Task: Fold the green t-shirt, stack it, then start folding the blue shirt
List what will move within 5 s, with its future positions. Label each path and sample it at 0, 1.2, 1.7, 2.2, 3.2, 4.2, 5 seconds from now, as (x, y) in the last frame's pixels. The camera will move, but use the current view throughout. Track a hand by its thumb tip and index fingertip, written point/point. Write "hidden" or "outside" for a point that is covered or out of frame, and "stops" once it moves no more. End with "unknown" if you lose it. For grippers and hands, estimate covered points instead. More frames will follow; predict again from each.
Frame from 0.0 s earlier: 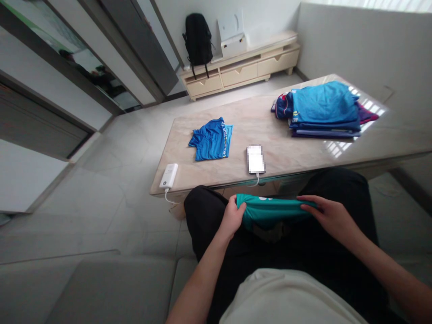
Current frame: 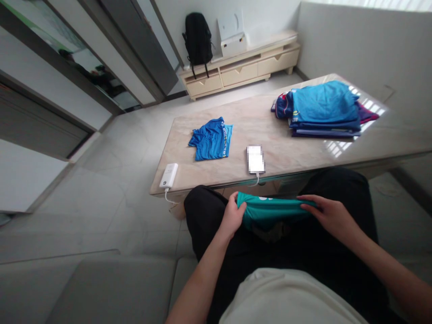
green t-shirt with white lettering: (273, 212) (296, 192) (309, 130) (317, 93) (313, 97) stops
left hand: (245, 202)/(239, 192) (251, 163)/(250, 171) unknown
right hand: (301, 205)/(298, 198) (356, 156)/(350, 157) unknown

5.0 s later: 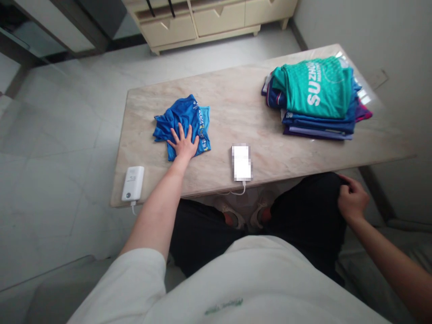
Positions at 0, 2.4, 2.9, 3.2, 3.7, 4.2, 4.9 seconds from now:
blue printed shirt: (182, 126) (267, 221) (284, 222) (264, 218) (273, 234) (273, 237) (280, 239)
left hand: (198, 137)/(190, 126) (259, 232)/(258, 225) (267, 233)/(268, 214) (267, 230)/(259, 211) (261, 231)/(255, 235) (259, 242)/(259, 247) (279, 247)/(280, 232)
right hand: (344, 186)/(340, 175) (270, 207)/(270, 193) (287, 207)/(282, 198) (267, 232)/(266, 216) (279, 243)/(277, 224) (281, 241)/(280, 237) (287, 236)/(281, 232)

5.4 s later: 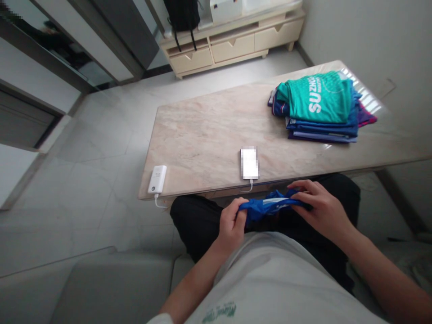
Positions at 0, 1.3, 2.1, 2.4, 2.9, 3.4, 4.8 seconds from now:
blue printed shirt: (270, 206) (278, 212) (277, 201) (276, 201) (278, 204) (279, 230) (259, 208)
left hand: (244, 206)/(251, 206) (244, 229)/(249, 227) (234, 206)/(237, 202) (228, 201)/(234, 203) (226, 204)/(232, 201) (250, 219)/(258, 225) (262, 217)/(262, 217)
right hand: (291, 203)/(290, 203) (309, 206)/(304, 193) (316, 199)/(314, 196) (319, 207)/(317, 204) (319, 201)/(318, 199) (310, 225)/(306, 226) (270, 214)/(263, 211)

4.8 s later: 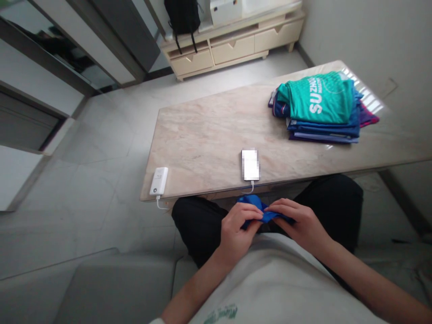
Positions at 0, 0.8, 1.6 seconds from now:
blue printed shirt: (260, 210) (265, 219) (278, 208)
left hand: (263, 219)/(263, 219) (260, 219)/(265, 216) (247, 208)/(252, 205)
right hand: (271, 216)/(264, 213) (273, 217)/(264, 210) (299, 200)/(293, 195)

